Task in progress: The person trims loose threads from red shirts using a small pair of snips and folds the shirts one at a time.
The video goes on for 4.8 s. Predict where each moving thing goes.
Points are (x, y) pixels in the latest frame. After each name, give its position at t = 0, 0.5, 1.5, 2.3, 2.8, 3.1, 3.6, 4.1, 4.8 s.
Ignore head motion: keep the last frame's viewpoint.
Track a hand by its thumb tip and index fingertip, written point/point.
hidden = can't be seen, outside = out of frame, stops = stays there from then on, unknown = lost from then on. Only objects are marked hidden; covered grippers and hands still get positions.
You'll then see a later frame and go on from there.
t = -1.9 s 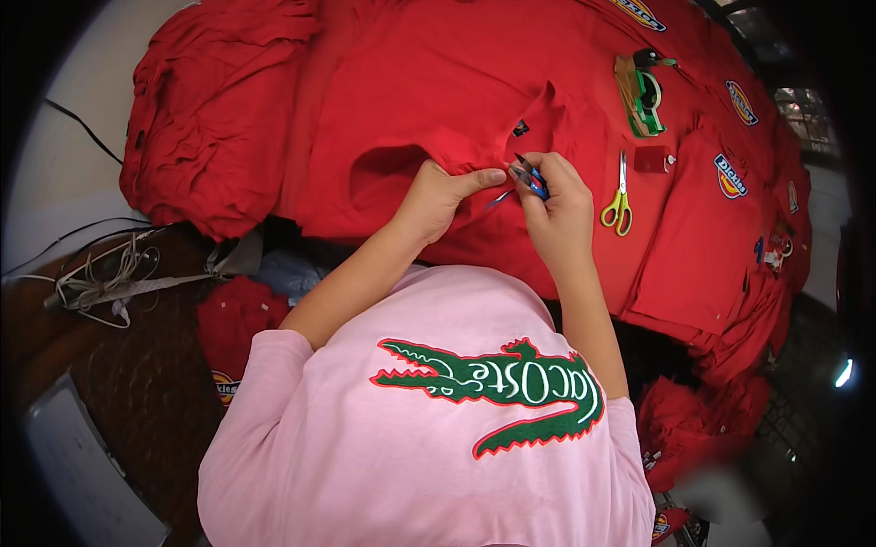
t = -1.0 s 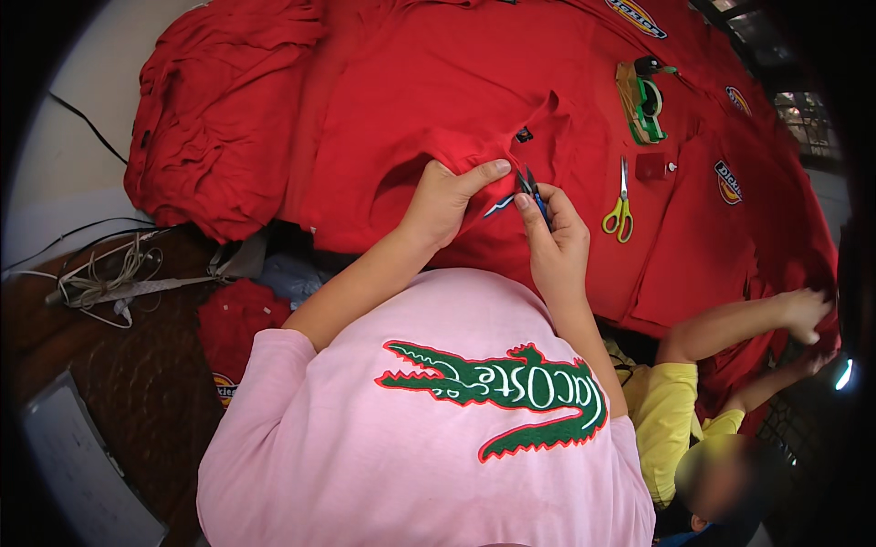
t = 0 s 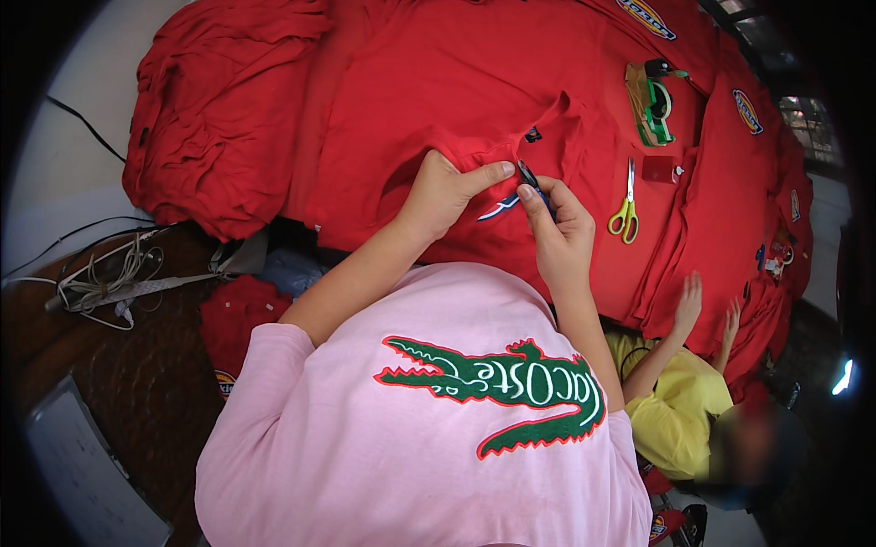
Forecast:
red Dickies T-shirt: (472, 189) (478, 190) (497, 214) (500, 199) (498, 132) (470, 149) (464, 146) (471, 146) (493, 149)
small blue thread snips: (537, 190) (588, 170) (514, 193) (649, 186) (681, 127) (619, 110) (619, 124) (619, 139) (605, 82)
left hand: (507, 168)/(510, 161) (515, 175)/(518, 163) (495, 190)/(508, 178) (279, 140)/(310, 144) outside (393, 23)/(414, 34) (400, 26)/(417, 40) (433, 63)/(398, 35) (566, 75)/(562, 80)
right hand: (522, 190)/(521, 186) (580, 173)/(569, 172) (503, 206)/(488, 196) (631, 178)/(634, 180) (661, 106)/(670, 91) (600, 100)/(603, 93) (541, 117)/(530, 99) (611, 128)/(607, 120) (601, 79)/(597, 82)

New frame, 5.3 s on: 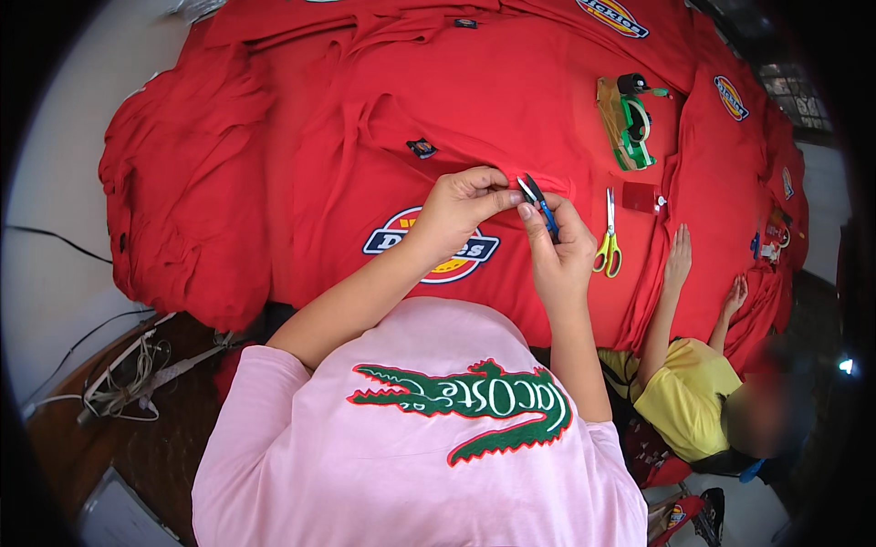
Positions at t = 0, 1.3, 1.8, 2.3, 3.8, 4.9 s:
red Dickies T-shirt: (445, 232) (416, 300) (423, 305) (480, 307) (464, 311) (483, 303)
small blue thread snips: (539, 205) (539, 292) (540, 299) (528, 295) (625, 321) (566, 275)
left hand: (516, 195)/(522, 191) (482, 283)/(482, 270) (499, 290)/(498, 277) (492, 282)/(494, 276) (501, 293)/(505, 291) (518, 282)/(529, 273)
right hand: (524, 206)/(531, 203) (504, 301)/(505, 302) (524, 305)/(536, 290) (517, 303)/(525, 293) (647, 304)/(616, 299) (552, 284)/(559, 267)

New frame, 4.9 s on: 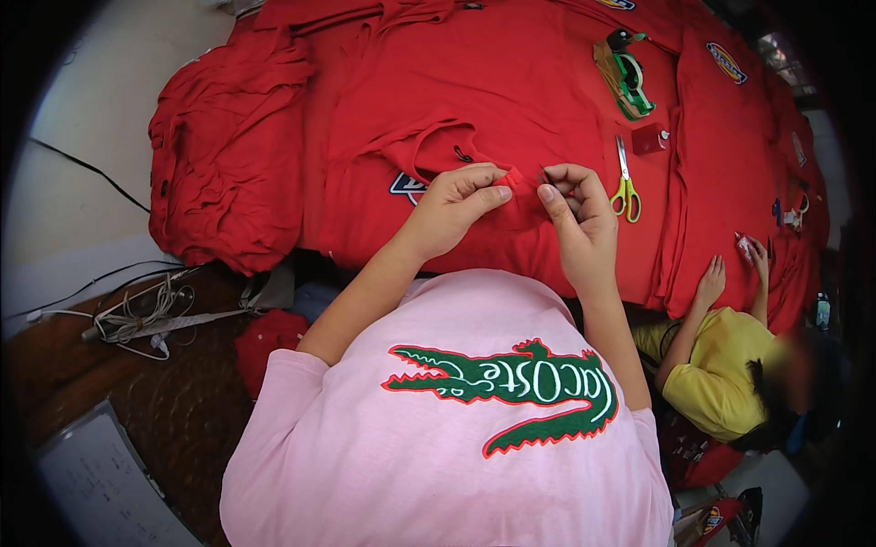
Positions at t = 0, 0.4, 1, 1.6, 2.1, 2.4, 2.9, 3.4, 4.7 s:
red Dickies T-shirt: (472, 216) (474, 214) (485, 206) (482, 209) (475, 219) (477, 218) (476, 218) (481, 214) (460, 189)
small blue thread snips: (554, 185) (708, 225) (615, 147) (544, 189) (544, 201) (545, 201) (551, 198) (632, 177) (539, 188)
left hand: (505, 193)/(518, 188) (503, 193)/(516, 165) (508, 179)/(519, 165) (511, 169)/(512, 164) (503, 184)/(506, 178) (505, 185)/(508, 178) (503, 186)/(507, 183) (486, 170)/(475, 174) (427, 152)/(469, 146)
right hand: (540, 192)/(547, 178) (734, 220)/(690, 263) (595, 137)/(587, 149) (527, 195)/(539, 183) (528, 203)/(538, 191) (528, 203)/(537, 195) (534, 198)/(540, 193) (629, 178)/(619, 167) (496, 180)/(507, 153)

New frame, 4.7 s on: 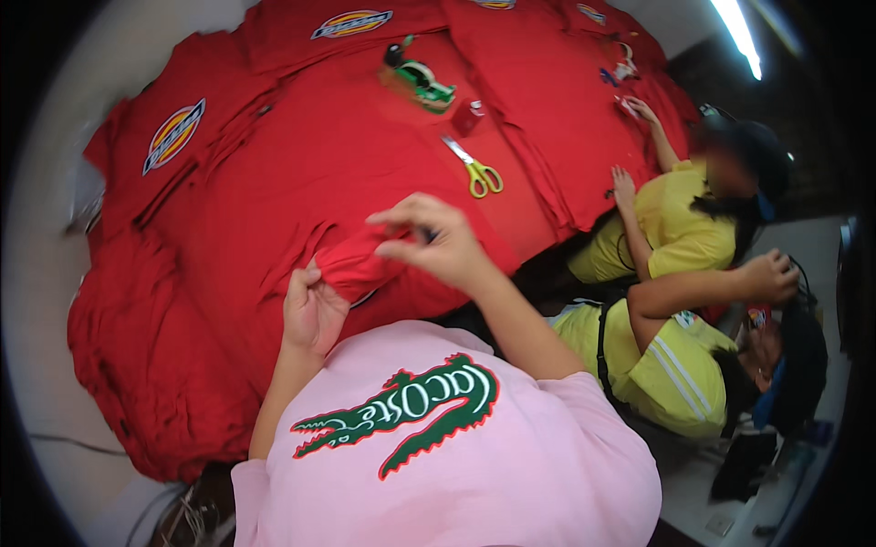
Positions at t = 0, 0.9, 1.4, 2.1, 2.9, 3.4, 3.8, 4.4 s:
red Dickies T-shirt: (363, 280) (366, 258) (371, 257) (368, 277) (358, 295) stops
small blue thread snips: (424, 234) (501, 181) (455, 203) (408, 239) (419, 211) (405, 233) (406, 245) (412, 220)
left hand: (315, 269)/(344, 239) (311, 256)/(339, 220) (298, 242)/(316, 218) (355, 255)/(361, 244) (359, 245)/(369, 242) (364, 243)/(373, 239) (351, 230)/(358, 230) (357, 242)/(363, 234)
right hand: (386, 254)/(379, 224) (517, 154)/(498, 139) (434, 197)/(429, 189) (386, 245)/(381, 242) (401, 214)/(412, 195) (394, 236)/(398, 224) (381, 259)/(387, 241) (393, 222)/(391, 216)

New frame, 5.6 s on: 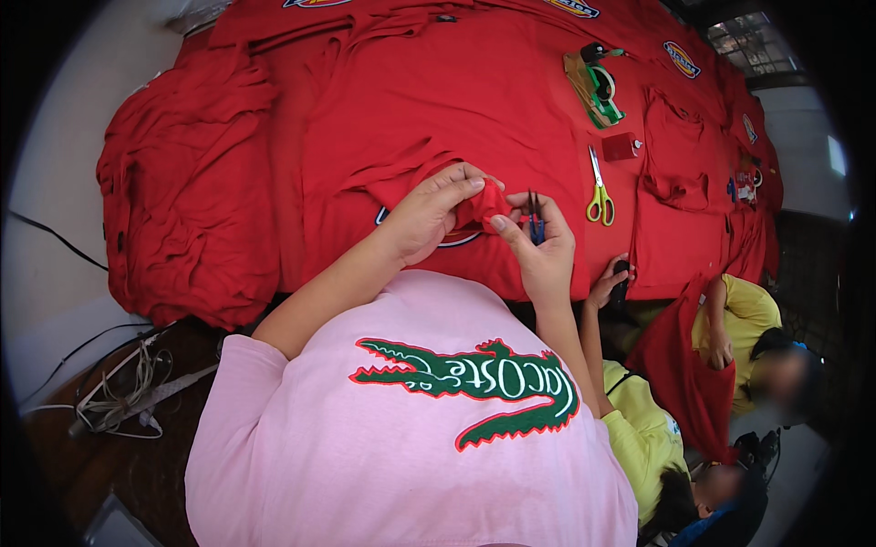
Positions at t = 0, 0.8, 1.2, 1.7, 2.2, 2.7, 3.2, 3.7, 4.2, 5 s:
red Dickies T-shirt: (454, 243) (454, 246) (456, 247) (483, 232) (496, 218) (447, 225) (422, 229) (429, 238) stops
small blue thread snips: (535, 220) (518, 231) (509, 223) (540, 207) (605, 191) (753, 245) (497, 252) (637, 166) (625, 248) (619, 262)
left hand: (476, 177)/(490, 184) (491, 212)/(487, 201) (481, 216)/(484, 204) (477, 199)/(474, 188) (438, 212)/(441, 189) (336, 123)/(331, 80) (331, 196)/(333, 187) (334, 176)/(335, 168) (329, 173)/(335, 169) (311, 167)/(312, 163)
right hand: (502, 216)/(510, 206) (501, 226)/(505, 232) (496, 224)/(492, 230) (517, 198)/(523, 185) (565, 186)/(588, 182) (731, 218)/(727, 246) (473, 247)/(479, 272) (617, 156)/(618, 145) (615, 250)/(630, 241) (573, 232)/(572, 250)

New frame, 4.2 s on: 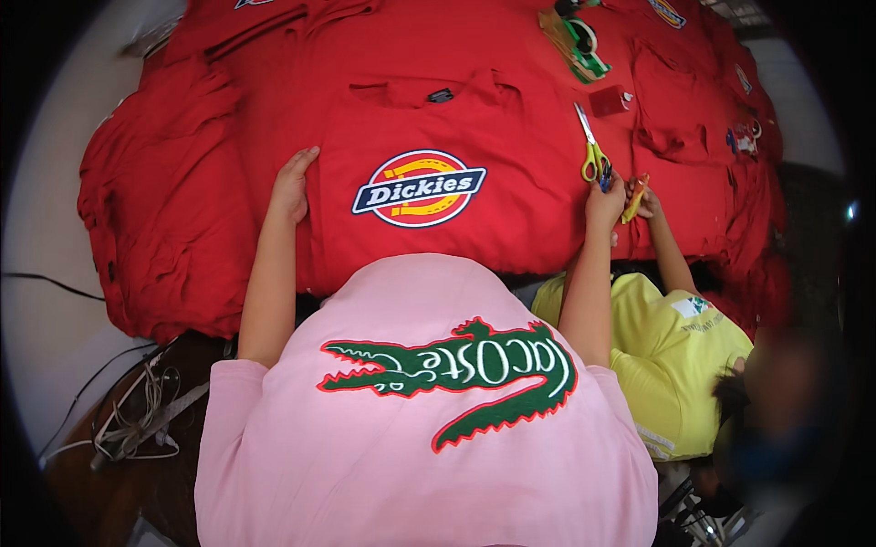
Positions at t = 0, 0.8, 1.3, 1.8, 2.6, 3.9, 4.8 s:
red Dickies T-shirt: (427, 191) (424, 190) (421, 187) (418, 183) (464, 140) (427, 168) (444, 165)
left hand: (316, 148)/(319, 146) (297, 147)/(296, 144) (292, 141)/(306, 137) (287, 144)/(307, 137) (141, 162)/(157, 65) (427, 228)/(429, 191) (388, 173)/(379, 171)
right hand: (596, 181)/(608, 172) (554, 168)/(557, 185) (543, 160)/(551, 180) (545, 157)/(549, 178) (709, 168)/(699, 156) (470, 195)/(469, 183) (539, 158)/(534, 156)

